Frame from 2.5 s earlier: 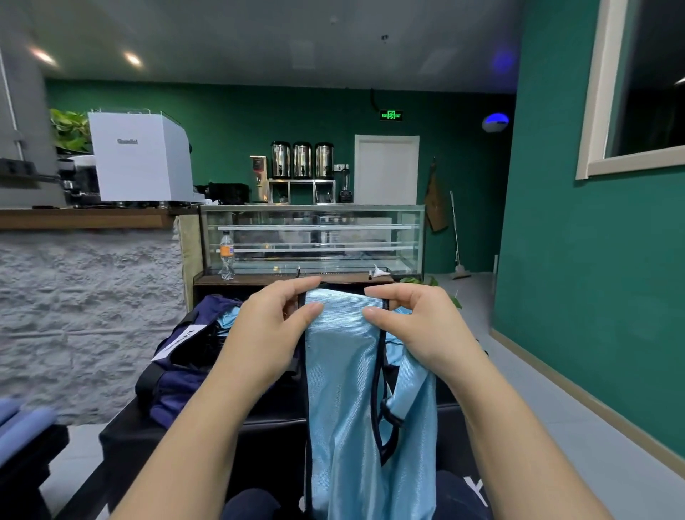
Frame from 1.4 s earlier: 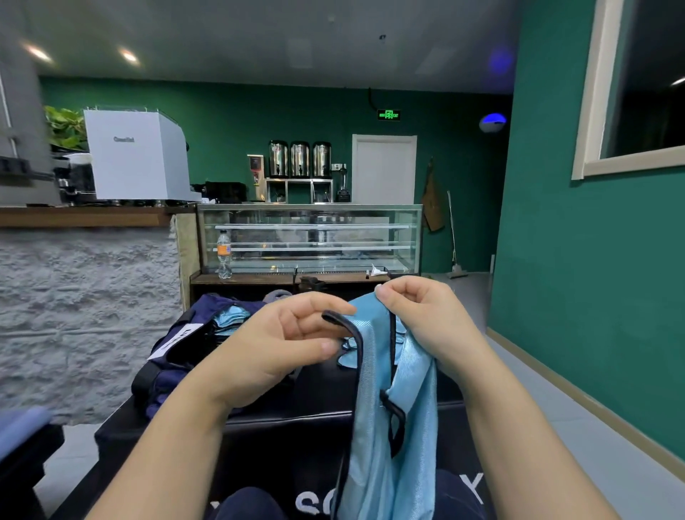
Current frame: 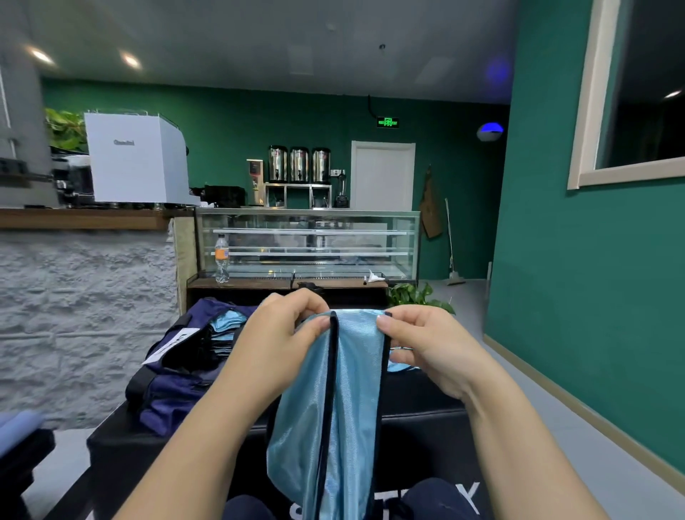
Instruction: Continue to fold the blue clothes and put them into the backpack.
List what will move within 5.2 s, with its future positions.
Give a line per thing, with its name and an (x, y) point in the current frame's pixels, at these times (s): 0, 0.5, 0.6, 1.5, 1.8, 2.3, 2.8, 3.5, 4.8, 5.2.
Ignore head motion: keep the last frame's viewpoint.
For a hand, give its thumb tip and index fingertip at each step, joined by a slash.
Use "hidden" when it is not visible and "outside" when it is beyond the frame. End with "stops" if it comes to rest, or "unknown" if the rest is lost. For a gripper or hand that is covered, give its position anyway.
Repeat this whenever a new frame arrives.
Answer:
light blue sports bib with black trim: (334, 413) (334, 417) (331, 419) (339, 423) (323, 390) (341, 331) (328, 319) (350, 332) (349, 346) (336, 357)
left hand: (329, 318)/(330, 324) (357, 311)/(349, 321) (355, 313)/(348, 317) (337, 323)/(331, 343) (339, 280)/(339, 282) (338, 184)/(328, 183) (350, 174)/(348, 181) (327, 234)/(314, 249) (312, 308)/(298, 297) (298, 333)/(312, 327)
right hand: (370, 321)/(367, 328) (358, 312)/(350, 316) (354, 312)/(341, 317) (370, 321)/(363, 316) (367, 299)/(358, 301) (361, 166)/(355, 179) (349, 110)/(347, 135) (444, 155)/(441, 175) (373, 238)/(378, 241) (360, 275)/(362, 278)

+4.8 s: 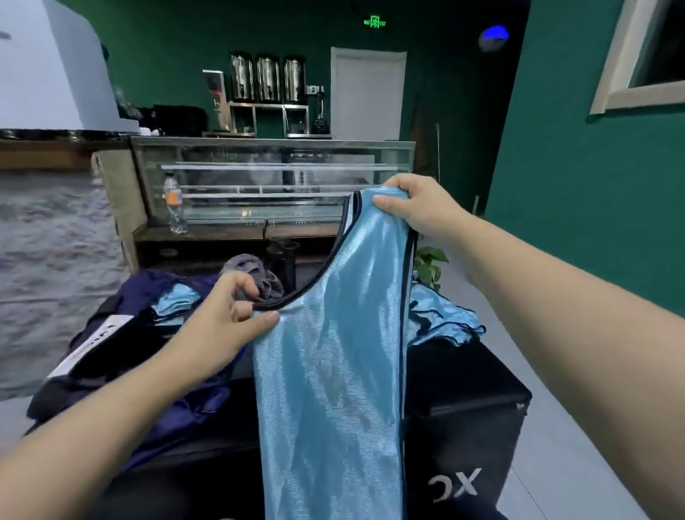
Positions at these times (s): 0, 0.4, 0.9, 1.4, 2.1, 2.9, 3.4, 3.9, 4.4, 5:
light blue sports bib with black trim: (336, 370) (318, 351) (316, 368) (312, 389) (314, 404) (319, 402) (328, 379) (333, 403) (339, 409) (342, 412)
left hand: (278, 313)/(256, 299) (267, 320)/(284, 314) (276, 346)/(287, 339) (273, 350)/(290, 338) (274, 347)/(289, 336) (287, 353)/(265, 351) (279, 297)/(278, 304) (271, 384)/(279, 381) (341, 389)/(338, 391) (351, 393)/(363, 381)
right hand: (370, 196)/(378, 201) (347, 238)/(350, 242) (338, 279)/(341, 283) (322, 325)/(322, 325) (340, 334)/(354, 331) (355, 354)/(361, 351) (356, 306)/(361, 305) (380, 367)/(369, 360) (376, 384)/(375, 374) (387, 368)/(377, 355)

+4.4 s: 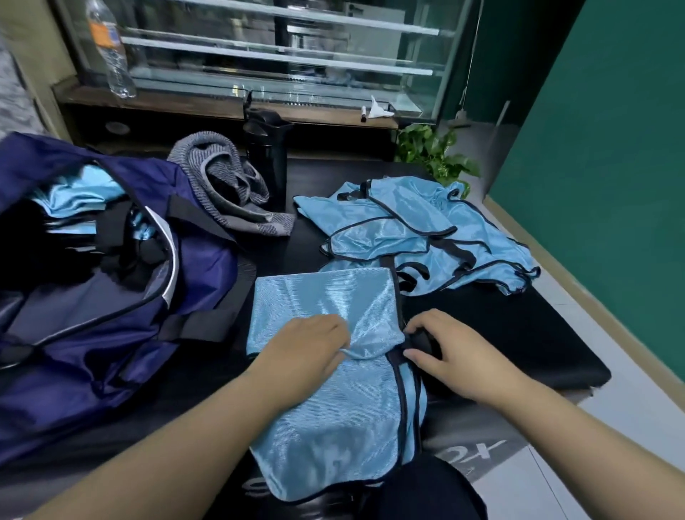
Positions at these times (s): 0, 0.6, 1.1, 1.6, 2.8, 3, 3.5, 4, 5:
light blue sports bib with black trim: (342, 381) (347, 385) (337, 381) (336, 377) (334, 367) (329, 339) (326, 380) (322, 383) (337, 378)
left hand: (348, 354)/(341, 352) (366, 370)/(380, 341) (301, 294)/(313, 274) (284, 299)/(282, 288) (281, 282)/(267, 277) (271, 227)/(263, 231) (254, 397)/(248, 387) (298, 357)/(298, 353) (266, 403)/(291, 390)
right hand: (401, 352)/(401, 335) (419, 327)/(403, 305) (368, 287)/(363, 275) (391, 301)/(391, 279) (382, 282)/(386, 277) (384, 243)/(391, 233) (415, 399)/(396, 352) (368, 470)/(349, 414) (411, 404)/(378, 369)

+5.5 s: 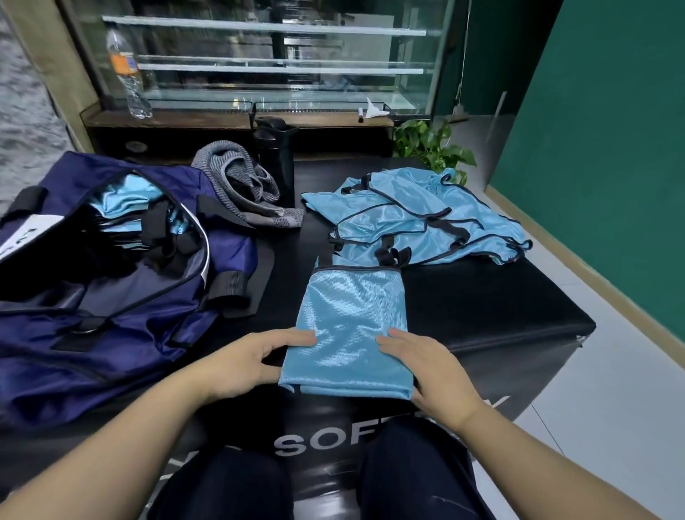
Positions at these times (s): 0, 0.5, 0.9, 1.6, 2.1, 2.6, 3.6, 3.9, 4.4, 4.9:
light blue sports bib with black trim: (350, 332) (352, 309) (334, 333) (326, 331) (325, 332) (266, 353) (120, 279) (120, 274) (128, 280) (140, 288)
left hand: (291, 382)/(318, 345) (307, 331)/(310, 314) (279, 324)/(283, 341) (277, 307)/(265, 317) (299, 309)/(274, 338) (271, 282)/(239, 280) (47, 257)/(22, 242) (53, 246)/(43, 210) (141, 291)/(136, 283) (148, 305)/(164, 286)
right hand: (388, 364)/(377, 344) (395, 316)/(396, 336) (391, 309)/(394, 340) (376, 302)/(381, 316) (371, 311)/(375, 328) (259, 302)/(245, 260) (165, 249)/(157, 247) (155, 268)/(138, 270) (161, 292)/(149, 292) (183, 301)/(182, 304)

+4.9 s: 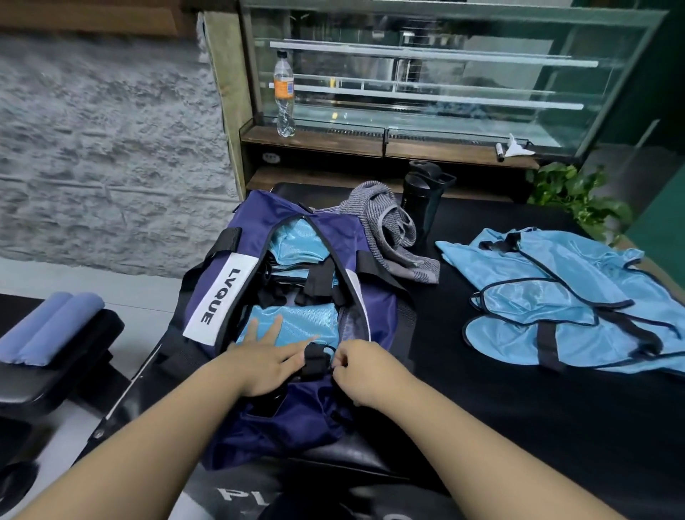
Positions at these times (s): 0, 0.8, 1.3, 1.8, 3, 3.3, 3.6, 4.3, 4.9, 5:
light blue sports bib with black trim: (573, 300) (573, 300) (573, 300) (577, 302) (579, 353) (561, 379) (540, 417) (512, 412) (495, 407) (497, 407)
left hand: (305, 355)/(315, 333) (438, 382)/(441, 337) (435, 379)/(427, 355) (434, 381)/(424, 361) (489, 442)/(469, 406) (511, 429)/(472, 439) (483, 442)/(456, 473) (443, 429)/(448, 426) (425, 416)/(418, 406) (424, 415)/(417, 407)
right hand: (340, 363)/(336, 363) (535, 387)/(530, 360) (561, 327)/(566, 302) (554, 311)/(563, 322) (492, 424)/(491, 438) (549, 428)/(538, 436) (588, 452)/(575, 447) (582, 351)/(572, 342) (552, 326)/(551, 302) (552, 324)/(552, 305)

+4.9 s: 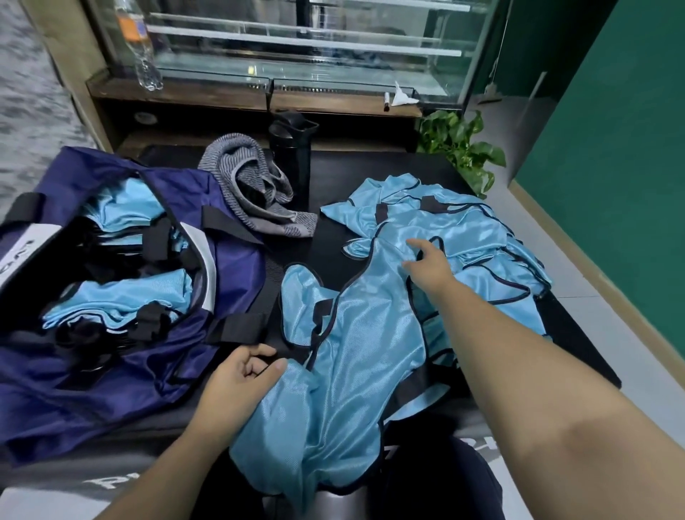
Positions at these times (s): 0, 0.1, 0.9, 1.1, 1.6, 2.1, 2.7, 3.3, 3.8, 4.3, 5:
light blue sports bib with black trim: (364, 343) (364, 342) (362, 405) (373, 464) outside outside outside outside outside outside outside
left hand: (281, 363)/(274, 355) (280, 362)/(274, 357) (330, 374)/(312, 329) (379, 362)/(375, 309) (340, 369)/(359, 354) (381, 458)/(357, 478) (350, 460)/(308, 490) outside outside outside outside/(303, 468)
right hand: (405, 261)/(408, 240) (404, 260)/(407, 242) (411, 312)/(414, 312) (394, 332)/(406, 343) (432, 360)/(432, 373) (447, 414)/(450, 441) (320, 494)/(324, 487) (462, 424)/(454, 417) (432, 479)/(427, 474) (391, 445)/(398, 385) (350, 516)/(344, 426)

